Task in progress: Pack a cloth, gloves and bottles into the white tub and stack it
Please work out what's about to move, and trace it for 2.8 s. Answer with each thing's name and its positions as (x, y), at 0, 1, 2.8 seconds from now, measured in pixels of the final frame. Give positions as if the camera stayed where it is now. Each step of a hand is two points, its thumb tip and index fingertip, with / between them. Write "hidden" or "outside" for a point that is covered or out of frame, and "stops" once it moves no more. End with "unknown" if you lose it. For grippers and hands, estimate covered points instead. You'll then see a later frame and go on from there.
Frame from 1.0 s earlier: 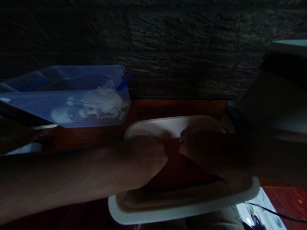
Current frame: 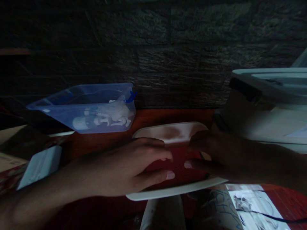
left hand: (169, 175)/(173, 169) (166, 147)/(164, 142) unknown
right hand: (190, 163)/(191, 158) (189, 148)/(189, 148) (110, 105)/(114, 103)

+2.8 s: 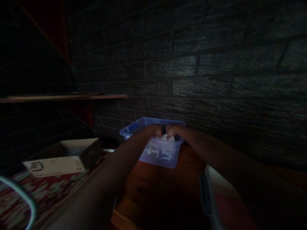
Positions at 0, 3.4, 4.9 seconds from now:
white glove: (166, 143) outside outside
white glove: hidden (245, 167) (257, 181)
right hand: (164, 136)/(166, 135) outside/(293, 129) outside/(302, 147)

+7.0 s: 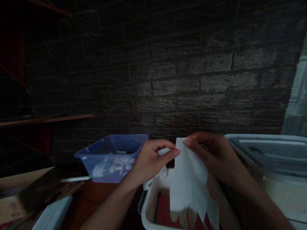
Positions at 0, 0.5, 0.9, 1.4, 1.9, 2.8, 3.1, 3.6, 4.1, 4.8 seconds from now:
white glove: (189, 182) (183, 177) (187, 173) (178, 181) (181, 166) (162, 154) (162, 161) (182, 174) (180, 165) (195, 170)
white glove: (154, 174) (151, 178) (153, 178) (151, 170) (150, 163) (139, 156) (143, 171) (149, 172) (149, 173) (159, 162)
left hand: (180, 152)/(179, 153) (177, 148)/(176, 151) (178, 148)/(175, 153) (181, 151)/(182, 156) (154, 126)/(156, 128) (140, 121)/(142, 125) (166, 140)/(165, 144) (173, 144)/(170, 150) (174, 142)/(171, 149) (168, 146)/(173, 135)
right hand: (185, 145)/(180, 144) (180, 157)/(179, 155) (180, 147)/(179, 153) (170, 174)/(171, 170) (170, 159)/(177, 177) (180, 190)/(184, 180) (177, 173)/(178, 155) (181, 152)/(182, 164) (182, 148)/(181, 155) (194, 140)/(185, 139)

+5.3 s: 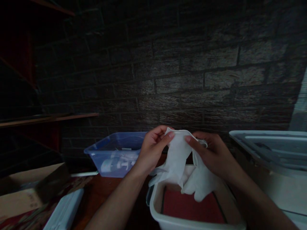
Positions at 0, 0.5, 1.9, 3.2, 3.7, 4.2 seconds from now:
white glove: (202, 176) (209, 172) (213, 177) (202, 193) (198, 188) (208, 198)
white glove: (174, 160) (180, 159) (189, 168) (179, 148) (166, 144) (148, 154)
left hand: (175, 135)/(174, 133) (176, 136)/(174, 126) (182, 137)/(189, 137) (168, 121)/(177, 128) (148, 115)/(154, 120) (136, 112)/(142, 118)
right hand: (185, 139)/(184, 148) (190, 142)/(188, 138) (190, 136)/(189, 140) (177, 160)/(183, 174) (177, 167)/(180, 173) (182, 187)/(189, 188)

